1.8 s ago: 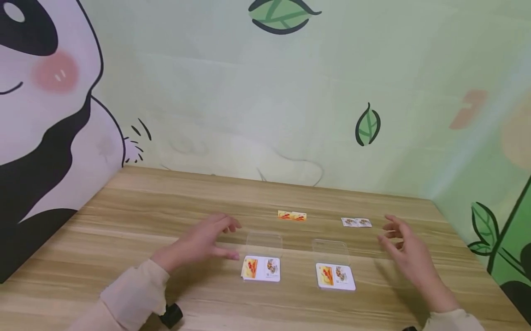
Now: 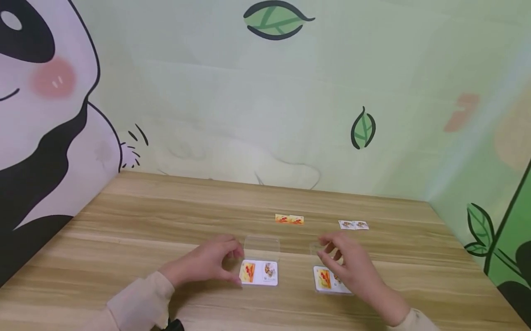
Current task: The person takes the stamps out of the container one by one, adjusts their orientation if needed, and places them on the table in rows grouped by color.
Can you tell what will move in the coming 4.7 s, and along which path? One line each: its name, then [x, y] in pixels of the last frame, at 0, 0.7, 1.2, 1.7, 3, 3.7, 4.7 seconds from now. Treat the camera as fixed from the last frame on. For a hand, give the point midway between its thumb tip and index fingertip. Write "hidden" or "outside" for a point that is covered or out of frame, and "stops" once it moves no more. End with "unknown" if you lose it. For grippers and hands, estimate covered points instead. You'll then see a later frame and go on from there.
right hand: [310, 241] [282, 248] [265, 253] [256, 255] [248, 262] [248, 261] [250, 256]

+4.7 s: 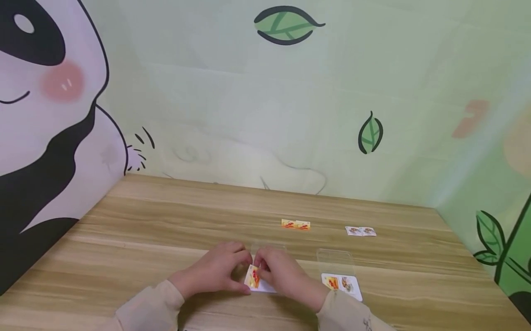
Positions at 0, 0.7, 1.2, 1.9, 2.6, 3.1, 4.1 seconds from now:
yellow and red stamp: [254, 277] [254, 271] [265, 257] [284, 234] [301, 222] [312, 218] [318, 222]
right hand: [256, 261] [260, 263] [269, 249] [286, 227] [302, 217] [311, 215] [316, 219]

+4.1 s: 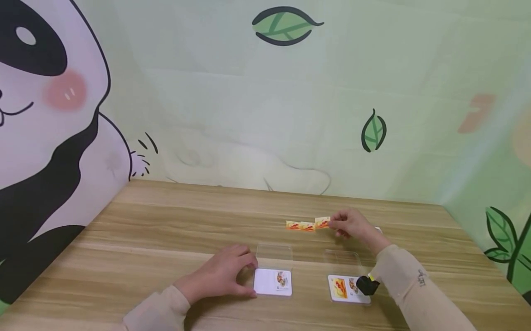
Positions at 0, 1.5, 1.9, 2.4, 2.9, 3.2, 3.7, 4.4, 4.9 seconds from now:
right hand: [320, 219] [323, 224] [324, 224] [324, 216] [327, 208] [329, 207] [322, 212] [309, 224] [296, 238]

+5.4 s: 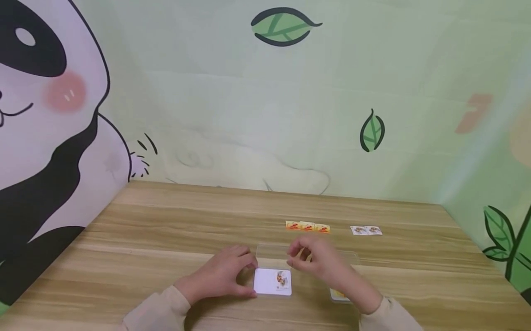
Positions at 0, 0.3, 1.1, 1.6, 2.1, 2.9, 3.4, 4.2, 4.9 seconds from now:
right hand: [284, 252] [280, 258] [279, 267] [278, 268] [278, 268] [278, 269] [279, 267] [280, 265] [283, 266]

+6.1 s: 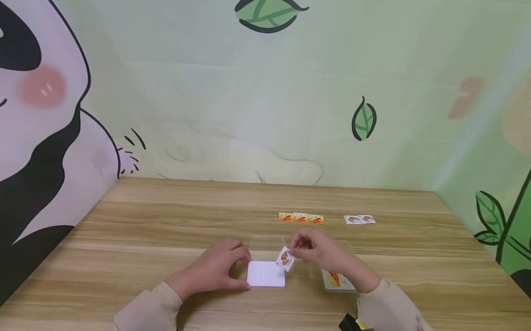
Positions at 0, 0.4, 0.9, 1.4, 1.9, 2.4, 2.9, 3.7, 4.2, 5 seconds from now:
white picture stamp: [285, 258] [289, 252] [295, 247] [303, 238] [315, 227] [324, 220] [333, 217] [345, 214] [353, 214] [366, 213]
right hand: [287, 245] [291, 240] [297, 235] [305, 228] [315, 219] [324, 214] [332, 210] [343, 207] [350, 207] [361, 208]

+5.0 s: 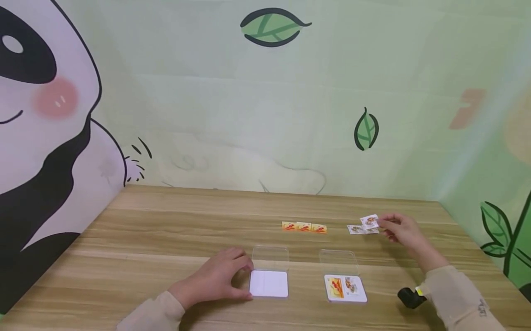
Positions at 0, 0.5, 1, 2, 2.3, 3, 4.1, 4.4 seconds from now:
white picture stamp: [370, 222] [378, 223] [384, 224] [385, 227] stops
right hand: [365, 217] [372, 220] [377, 221] [380, 224] [380, 224] [382, 225] [389, 221] [387, 218]

